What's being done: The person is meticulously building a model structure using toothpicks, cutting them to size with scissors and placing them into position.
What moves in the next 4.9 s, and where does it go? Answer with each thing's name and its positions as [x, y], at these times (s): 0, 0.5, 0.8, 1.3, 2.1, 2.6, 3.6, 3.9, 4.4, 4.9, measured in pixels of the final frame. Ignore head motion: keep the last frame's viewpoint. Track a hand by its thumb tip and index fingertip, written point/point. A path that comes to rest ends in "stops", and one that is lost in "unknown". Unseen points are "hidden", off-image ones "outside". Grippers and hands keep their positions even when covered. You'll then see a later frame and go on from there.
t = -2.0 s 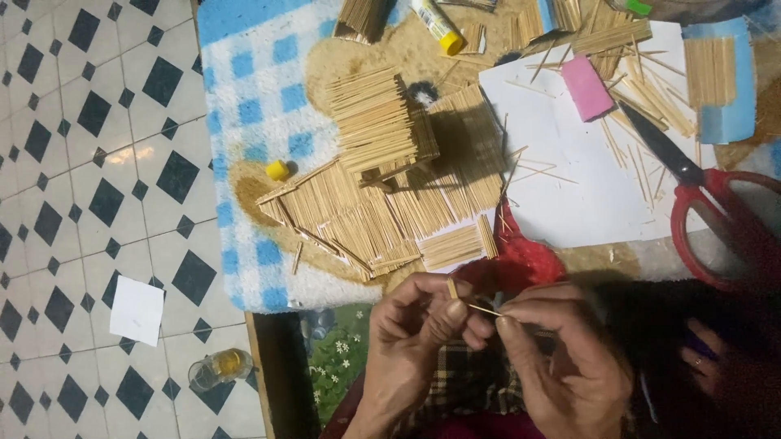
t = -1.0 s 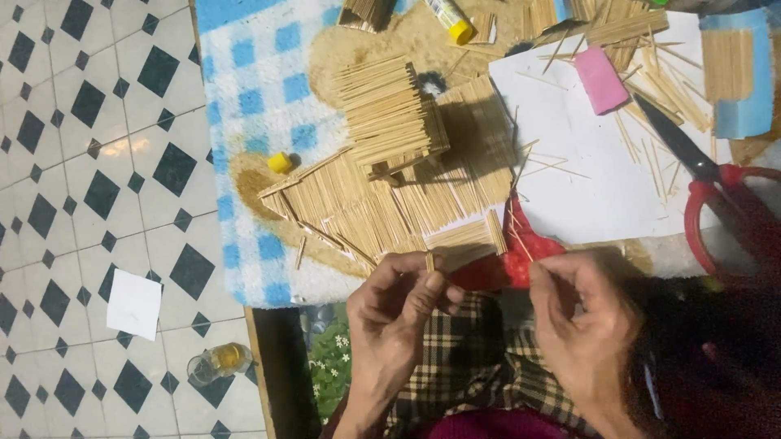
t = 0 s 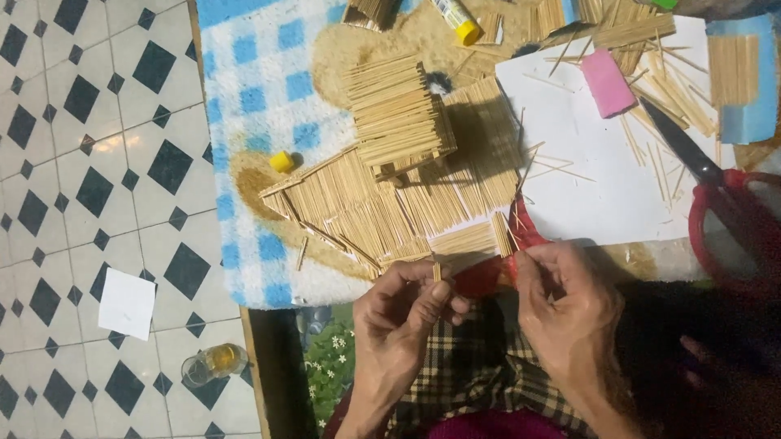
small bundle of toothpicks: [437, 272] [440, 273] [445, 275] [460, 280] [517, 304] [514, 305] [488, 297] stops
single toothpick: hidden hidden hidden hidden hidden [525, 310] [517, 216] [515, 217] [526, 219] [516, 219]
left hand: [443, 288]/[447, 278] [447, 289]/[452, 282] [451, 291]/[455, 279] [465, 295]/[468, 286] [520, 319]/[519, 317] [521, 319]/[518, 318] [493, 310]/[490, 308] stops
right hand: [520, 258]/[526, 262] [522, 261]/[522, 263] [521, 261]/[524, 257] [531, 272]/[528, 261] [532, 315]/[526, 307] [538, 310]/[535, 315] [532, 213]/[531, 214] [529, 217]/[525, 214] [549, 217]/[545, 216] [536, 215]/[530, 215]

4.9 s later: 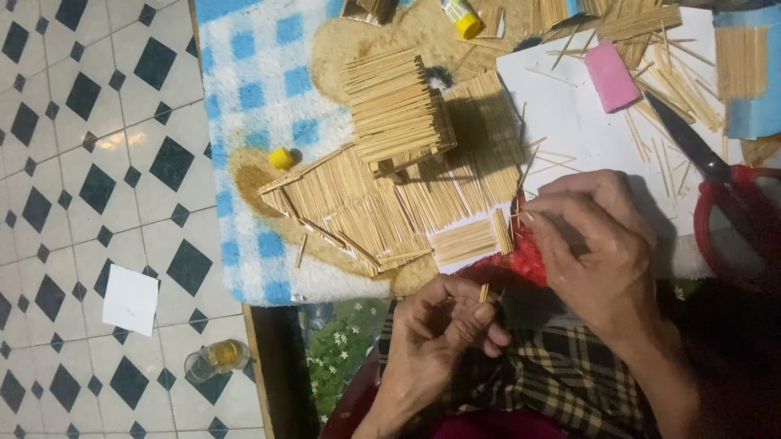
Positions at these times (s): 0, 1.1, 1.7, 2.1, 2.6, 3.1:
small bundle of toothpicks: [483, 294] [486, 300] [481, 299] [508, 327] [501, 350] [475, 366]
single toothpick: [516, 215] [522, 230] [550, 246] [520, 337] hidden hidden
left hand: [490, 309]/[484, 305] [492, 314]/[487, 309] [488, 311]/[487, 312] [511, 342]/[509, 340] [508, 365]/[498, 373] [484, 377]/[476, 386]
right hand: [537, 210]/[531, 210] [538, 227]/[536, 225] [564, 247]/[560, 250] [531, 340]/[527, 336] [524, 335]/[529, 320] [547, 246]/[525, 240]

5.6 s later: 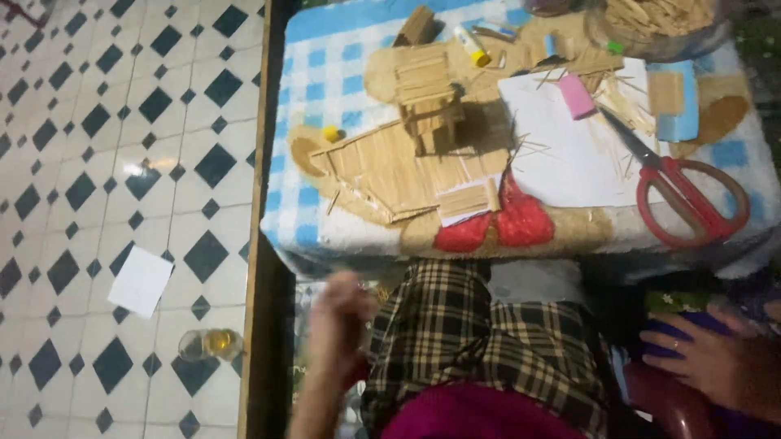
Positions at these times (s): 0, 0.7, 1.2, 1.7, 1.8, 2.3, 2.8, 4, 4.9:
small bundle of toothpicks: hidden [445, 305] [447, 303] [448, 303] [448, 303] [448, 302] [448, 302] [445, 305] [474, 249]
left hand: [350, 287]/[354, 294] [453, 315]/[450, 324] [455, 314]/[458, 317] [455, 313]/[458, 316] [454, 314]/[458, 317] [454, 315]/[457, 318] [455, 314]/[458, 316] [454, 314]/[456, 320] [480, 257]/[478, 259]
right hand: [708, 311]/[656, 317] [542, 235]/[540, 235] [522, 228]/[519, 220] [511, 225]/[509, 219] [511, 226]/[509, 218] [514, 224]/[511, 216] [515, 223]/[512, 216] [504, 242]/[508, 238] [496, 268]/[494, 255]

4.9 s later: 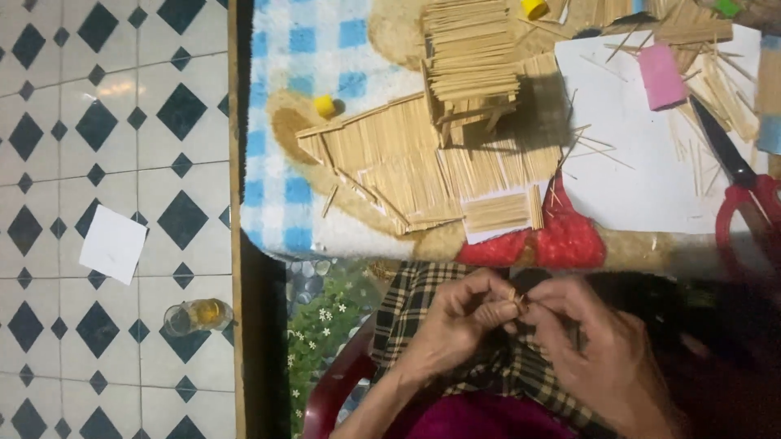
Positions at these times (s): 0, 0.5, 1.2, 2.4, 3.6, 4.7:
small bundle of toothpicks: [512, 295] [507, 272] [531, 301] [525, 296] stops
single toothpick: [521, 300] [535, 283] [575, 210] [553, 197] stops
left hand: [520, 307]/[518, 309] [518, 283]/[517, 286] [540, 318]/[541, 319] [533, 311]/[532, 316] stops
right hand: [537, 318]/[535, 300] [543, 286]/[534, 278] [605, 205]/[596, 213] [566, 188]/[568, 197] stops

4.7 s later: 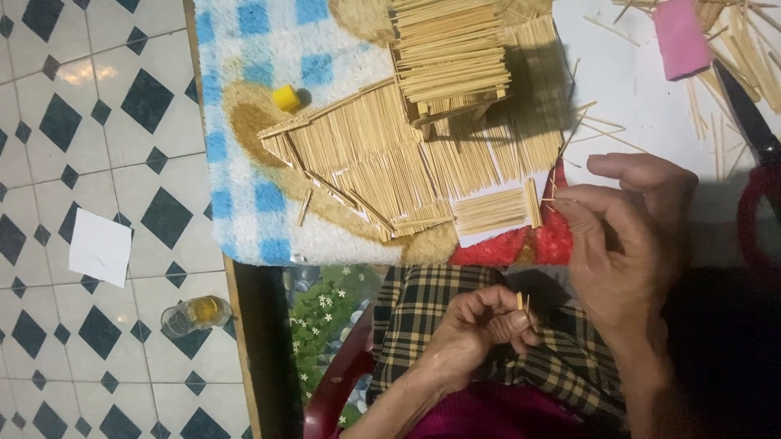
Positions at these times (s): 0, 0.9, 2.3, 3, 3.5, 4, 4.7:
small bundle of toothpicks: [520, 301] [520, 303] [521, 304] [488, 294] [474, 289] [482, 304] [483, 300]
single toothpick: [548, 200] [564, 221] [545, 231] [523, 305] [517, 304] [514, 317] [556, 237]
left hand: [530, 319]/[525, 323] [531, 320]/[527, 325] [532, 321]/[526, 326] [502, 313]/[505, 312] [487, 301]/[485, 299] [491, 317]/[491, 313] [494, 313]/[495, 309]
right hand: [566, 188]/[564, 199] [587, 204]/[594, 221] [569, 217]/[565, 227] [539, 301]/[535, 300] [539, 306]/[538, 309] [523, 322]/[522, 320] [570, 266]/[573, 264]

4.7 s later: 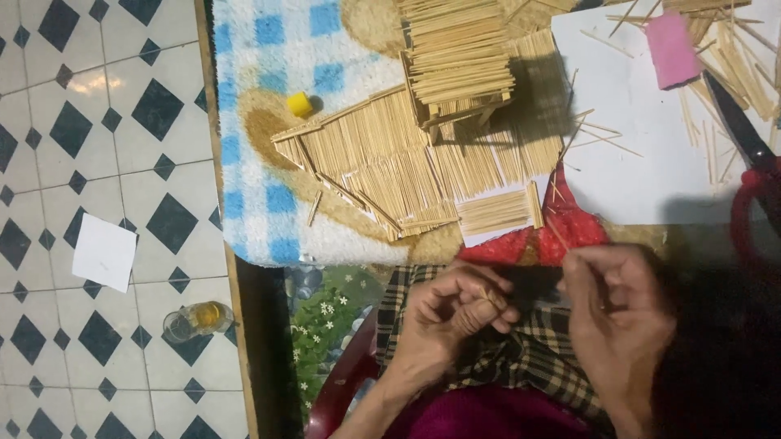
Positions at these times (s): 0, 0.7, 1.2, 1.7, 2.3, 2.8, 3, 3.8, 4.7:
small bundle of toothpicks: [488, 294] [495, 295] [498, 292] [513, 299] [503, 295] [477, 273] [472, 267] [481, 272] [485, 275]
single toothpick: [558, 235] [547, 213] hidden hidden hidden hidden hidden hidden hidden
single toothpick: hidden hidden hidden hidden [526, 314] [543, 298] [569, 228] [543, 208] [541, 210]
left hand: [499, 306]/[500, 302] [508, 309]/[505, 311] [510, 309]/[510, 308] [519, 315]/[521, 313] [502, 304]/[504, 309] [483, 289]/[484, 287] [479, 283]/[481, 281] [487, 285]/[493, 283] [491, 288]/[496, 288]
right hand: [571, 263]/[574, 261] [556, 227]/[568, 233] [557, 265]/[554, 252] [529, 306]/[533, 301] [551, 317]/[544, 314] [566, 308]/[564, 316] [579, 257]/[585, 256] [556, 230]/[562, 233] [551, 232]/[558, 238]

